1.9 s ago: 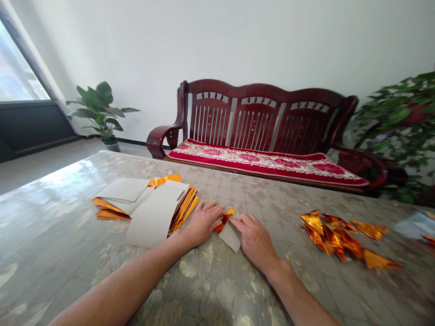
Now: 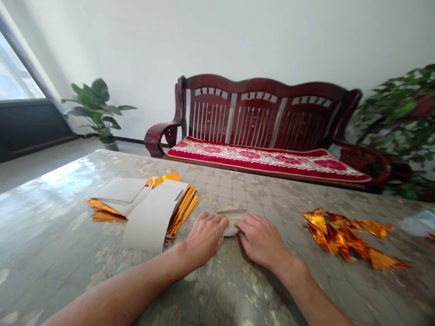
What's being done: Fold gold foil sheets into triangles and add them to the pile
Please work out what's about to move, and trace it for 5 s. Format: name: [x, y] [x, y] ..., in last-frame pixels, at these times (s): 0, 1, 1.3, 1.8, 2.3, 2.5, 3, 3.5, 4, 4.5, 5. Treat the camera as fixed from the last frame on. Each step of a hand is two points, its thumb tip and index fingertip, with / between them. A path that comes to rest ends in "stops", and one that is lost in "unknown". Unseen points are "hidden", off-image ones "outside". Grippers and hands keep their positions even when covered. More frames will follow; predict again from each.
left hand: [220, 233]/[225, 231] [222, 222]/[218, 223] [221, 221]/[216, 221] [218, 218]/[214, 223] [218, 216]/[213, 222] [218, 215]/[213, 222] [218, 215]/[212, 221] [219, 217]/[216, 216] [227, 230]/[236, 228] [240, 257]/[239, 231] [231, 247]/[234, 244]
right hand: [245, 231]/[237, 231] [243, 217]/[241, 220] [244, 218]/[242, 220] [244, 218]/[242, 220] [245, 218]/[242, 220] [245, 218]/[242, 220] [245, 218]/[243, 216] [247, 218]/[248, 213] [247, 218]/[246, 220] [240, 220]/[247, 219] [259, 213]/[261, 212]

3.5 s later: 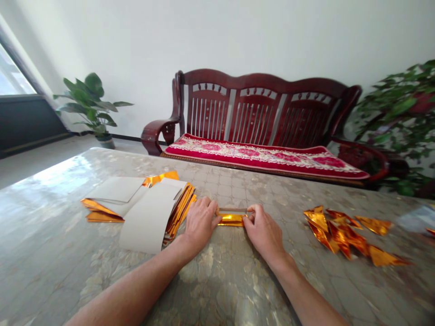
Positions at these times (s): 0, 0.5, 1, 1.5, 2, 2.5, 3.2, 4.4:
left hand: [219, 216]/[216, 215] [227, 229]/[236, 227] [241, 256]/[239, 230] [232, 246]/[235, 243] [228, 234]/[233, 234] [229, 237]/[230, 230] [218, 225]/[225, 227] [213, 224]/[226, 229]
right hand: [247, 217]/[248, 211] [247, 216]/[246, 219] [240, 219]/[247, 217] [259, 212]/[261, 210] [237, 231]/[236, 232] [237, 225]/[240, 231] [234, 227]/[234, 229] [237, 221]/[238, 226]

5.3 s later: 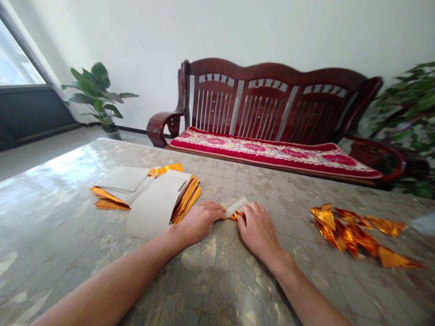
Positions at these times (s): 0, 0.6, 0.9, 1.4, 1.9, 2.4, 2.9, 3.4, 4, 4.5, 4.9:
left hand: [219, 217]/[228, 222] [219, 219]/[229, 219] [220, 221]/[229, 220] [227, 229]/[234, 228] [225, 229]/[234, 225] [217, 216]/[228, 217] [221, 224]/[233, 220] [223, 226]/[232, 223] [226, 229]/[228, 229] stops

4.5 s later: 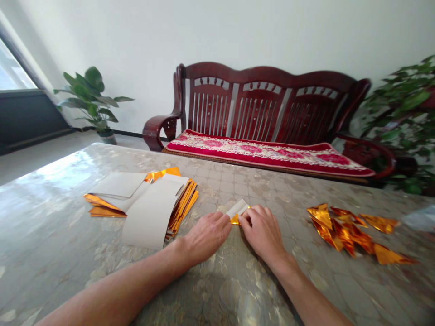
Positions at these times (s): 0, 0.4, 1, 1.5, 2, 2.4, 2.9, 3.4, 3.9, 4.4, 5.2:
gold foil sheet with pale backing: [236, 215] [237, 214] [239, 213] [242, 213] [242, 213] [241, 214] [240, 215] [238, 230] [239, 232] [240, 234] [240, 236]
left hand: [226, 232]/[225, 233] [228, 232]/[229, 234] [236, 231]/[236, 229] [241, 242]/[244, 230] [242, 238]/[244, 231] [242, 243]/[244, 233] [238, 233]/[234, 235] [238, 244]/[235, 244] stops
right hand: [241, 215]/[245, 222] [243, 217]/[247, 221] [244, 217]/[246, 218] [247, 213]/[249, 214] [248, 212]/[248, 214] [248, 213]/[247, 216] [246, 217]/[244, 221] [243, 220]/[245, 222] [246, 220]/[247, 220] [244, 223]/[244, 220] [244, 224]/[242, 226]

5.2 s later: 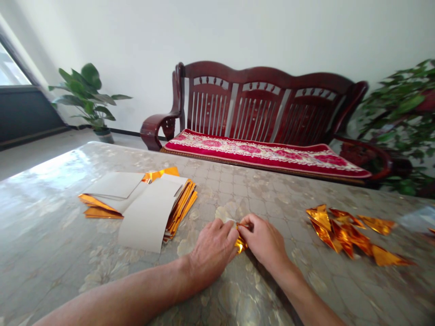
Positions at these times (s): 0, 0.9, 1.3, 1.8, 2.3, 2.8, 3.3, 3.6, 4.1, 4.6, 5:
right hand: [243, 226]/[241, 228] [240, 231]/[236, 232] [239, 232]/[236, 234] [241, 228]/[236, 229] [242, 230]/[236, 227] [243, 230]/[234, 222] [242, 230]/[235, 222] [241, 230]/[235, 223] [245, 231]/[234, 220] [243, 233]/[231, 224] [245, 236]/[230, 225]

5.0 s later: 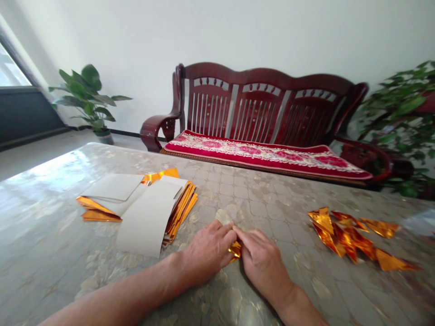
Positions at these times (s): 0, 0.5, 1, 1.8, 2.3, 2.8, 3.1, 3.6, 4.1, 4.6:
right hand: [246, 240]/[231, 228] [250, 243]/[236, 224] [254, 241]/[243, 227] [250, 235]/[236, 228] [243, 236]/[235, 232] [241, 236]/[235, 232] [242, 235]/[234, 228] [250, 234]/[239, 234] [245, 237]/[241, 237] [245, 237]/[233, 230]

